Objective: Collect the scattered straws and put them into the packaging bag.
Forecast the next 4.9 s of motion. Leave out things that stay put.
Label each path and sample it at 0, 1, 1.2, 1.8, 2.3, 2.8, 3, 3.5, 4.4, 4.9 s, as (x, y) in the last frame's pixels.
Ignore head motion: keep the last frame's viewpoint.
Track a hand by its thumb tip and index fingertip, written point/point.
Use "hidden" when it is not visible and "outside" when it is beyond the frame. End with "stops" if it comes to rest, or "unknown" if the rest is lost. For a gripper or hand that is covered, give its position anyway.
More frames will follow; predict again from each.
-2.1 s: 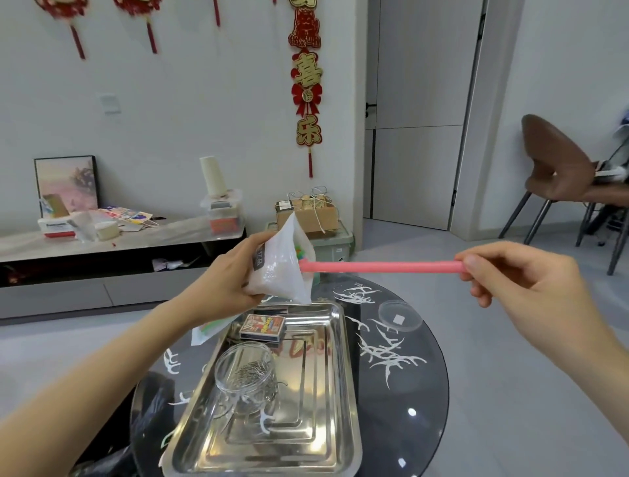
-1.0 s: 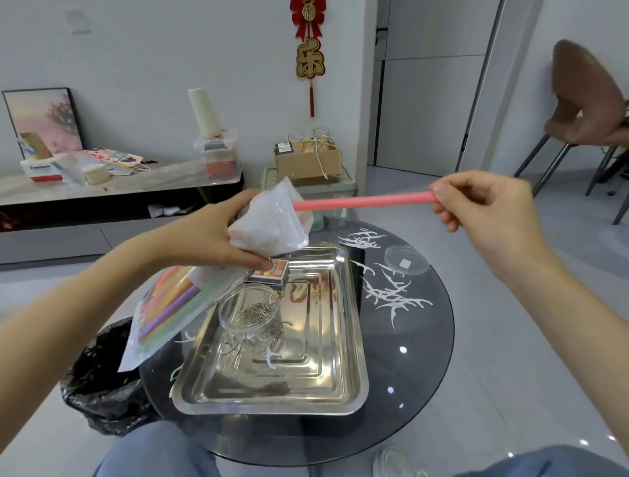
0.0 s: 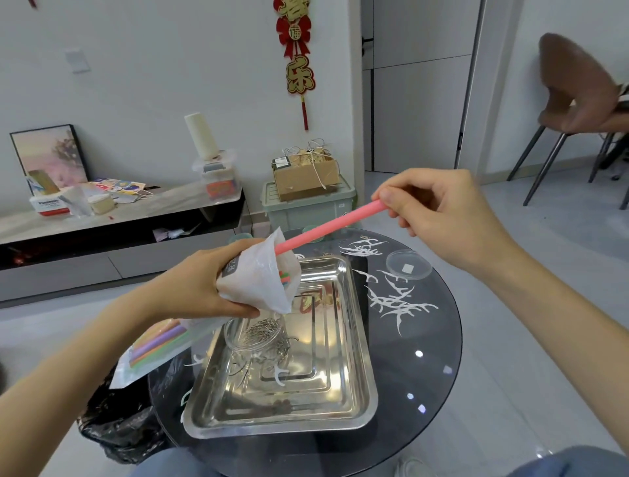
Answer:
pink straw: (331, 226) (303, 223) (291, 201) hidden hidden hidden hidden hidden hidden hidden
bag of colored straws: (211, 310) (224, 283) (231, 280) (247, 291) (308, 341) (354, 330) (354, 330) (333, 309) (321, 322) (321, 322)
steel tray: (287, 349) (287, 349) (287, 349) (287, 349) (287, 349) (287, 349) (292, 337) (281, 335) (279, 341) (288, 345)
left hand: (259, 316)/(274, 241) (261, 304)/(268, 218) (269, 289)/(272, 203) (313, 253)/(302, 200) (334, 276)/(300, 253) (368, 334)/(344, 339) (376, 346)/(347, 360) (357, 328)/(340, 338) (379, 335)/(351, 344) (348, 318)/(336, 318)
right hand: (379, 189)/(370, 198) (298, 213)/(289, 220) (285, 193)/(293, 172) (356, 215)/(338, 194) (401, 310)/(394, 323) (388, 329)/(369, 319) (398, 328)/(376, 325) (376, 350)/(359, 334) (430, 312)/(414, 305) (400, 314)/(391, 313)

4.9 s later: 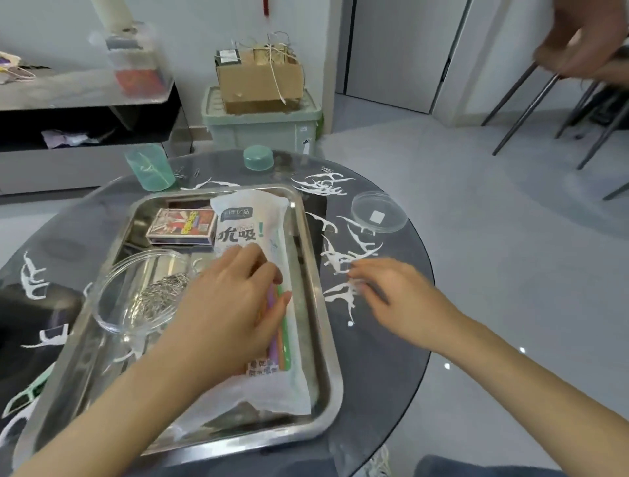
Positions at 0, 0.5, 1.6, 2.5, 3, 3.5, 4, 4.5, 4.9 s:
clear tub of paper clips: (145, 297) (145, 297) (145, 297) (145, 297) (145, 297) (145, 297) (145, 297) (154, 280) (198, 209)
clear round lid: (378, 212) (378, 212) (378, 212) (374, 210) (364, 240) stops
bunch of white floss picks: (346, 266) (345, 277) (342, 286) (352, 293) stops
left hand: (289, 292)/(272, 287) (272, 325)/(265, 302) (271, 324)/(266, 299) (253, 262)/(244, 258) (229, 234)/(223, 244) (207, 232)/(209, 243) (164, 261)/(166, 224) (115, 236)/(146, 231) (178, 178)/(183, 183)
right hand: (363, 281)/(350, 278) (359, 301)/(352, 292) (370, 260)/(344, 250) (348, 235)/(351, 218) (327, 167)/(328, 167) (317, 174)/(310, 176) (263, 180)/(256, 177) (168, 242)/(173, 220) (248, 180)/(234, 177)

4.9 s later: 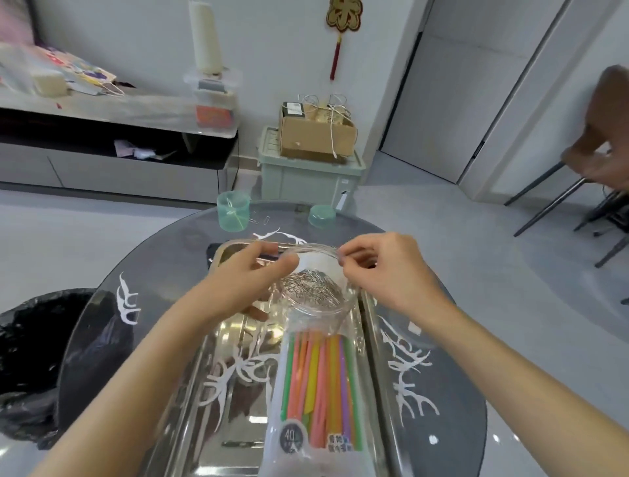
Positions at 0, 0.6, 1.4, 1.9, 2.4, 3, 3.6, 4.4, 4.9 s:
clear tub of paper clips: (313, 287) (314, 252) (312, 255) (307, 254) (316, 256) (318, 254) (321, 254) (305, 251) (312, 246)
bunch of white floss picks: (373, 256) (369, 259) (398, 293) stops
left hand: (296, 254)/(289, 252) (312, 223)/(312, 229) (322, 224)/(320, 231) (317, 220)/(313, 229) (318, 219)/(319, 228) (322, 220)/(321, 228) (324, 219)/(324, 228) (312, 216)/(307, 227) (321, 214)/(312, 224)
right hand: (347, 261)/(334, 256) (378, 263)/(375, 257) (364, 244)/(357, 234) (371, 237)/(367, 240) (369, 233)/(376, 240) (392, 232)/(388, 232) (378, 226)/(375, 225) (331, 251)/(327, 245) (357, 228)/(362, 215)

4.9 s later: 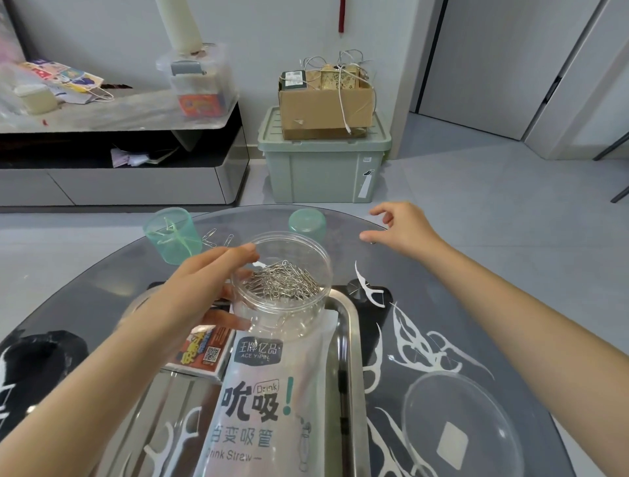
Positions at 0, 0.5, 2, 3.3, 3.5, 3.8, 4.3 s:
clear tub of paper clips: (281, 281) (283, 279) (95, 225) (222, 222) (228, 230) (223, 221) (211, 204)
left hand: (257, 250)/(267, 255) (258, 248)/(272, 256) (58, 202)/(73, 211) (206, 206)/(214, 206) (205, 207)/(216, 207) (204, 204)/(213, 204) (199, 191)/(209, 189)
right hand: (361, 237)/(370, 215) (392, 230)/(387, 225) (201, 236)/(193, 226) (211, 205)/(213, 197) (217, 251)/(216, 228) (223, 229)/(220, 222) (221, 198)/(214, 197)

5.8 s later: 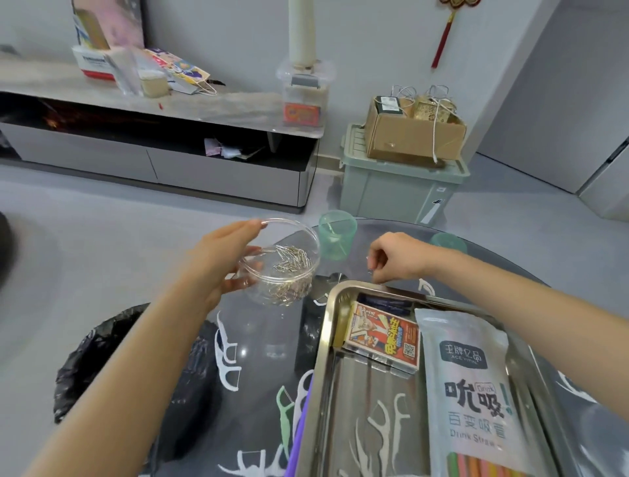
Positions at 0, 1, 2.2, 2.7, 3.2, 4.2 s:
clear tub of paper clips: (280, 263) (280, 303) (282, 296) (289, 301) (292, 297) (308, 295)
left hand: (259, 218)/(266, 221) (250, 254)/(264, 259) (261, 251)/(274, 257) (269, 254)/(280, 260) (266, 250)/(275, 259) (277, 243)/(293, 261)
right hand: (374, 278)/(373, 272) (393, 315)/(374, 303) (410, 313)/(405, 284) (406, 307)/(391, 287) (413, 296)/(407, 293) (439, 317)/(439, 301)

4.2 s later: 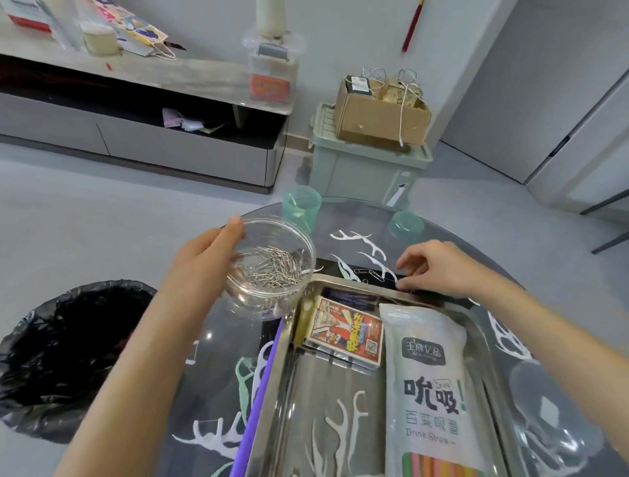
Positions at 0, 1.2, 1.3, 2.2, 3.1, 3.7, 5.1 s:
clear tub of paper clips: (268, 268) (304, 285) (309, 287) (344, 319) (364, 308) (358, 312) (328, 300)
left hand: (236, 214)/(253, 233) (276, 231)/(290, 251) (281, 233)/(295, 251) (325, 261)/(330, 282) (343, 245)/(344, 267) (346, 267)/(340, 278) (311, 252)/(306, 272)
right hand: (396, 290)/(397, 275) (400, 284)/(395, 268) (399, 291)/(390, 266) (419, 286)/(410, 283) (396, 271)/(394, 262) (412, 291)/(418, 283) (369, 273)/(354, 272)

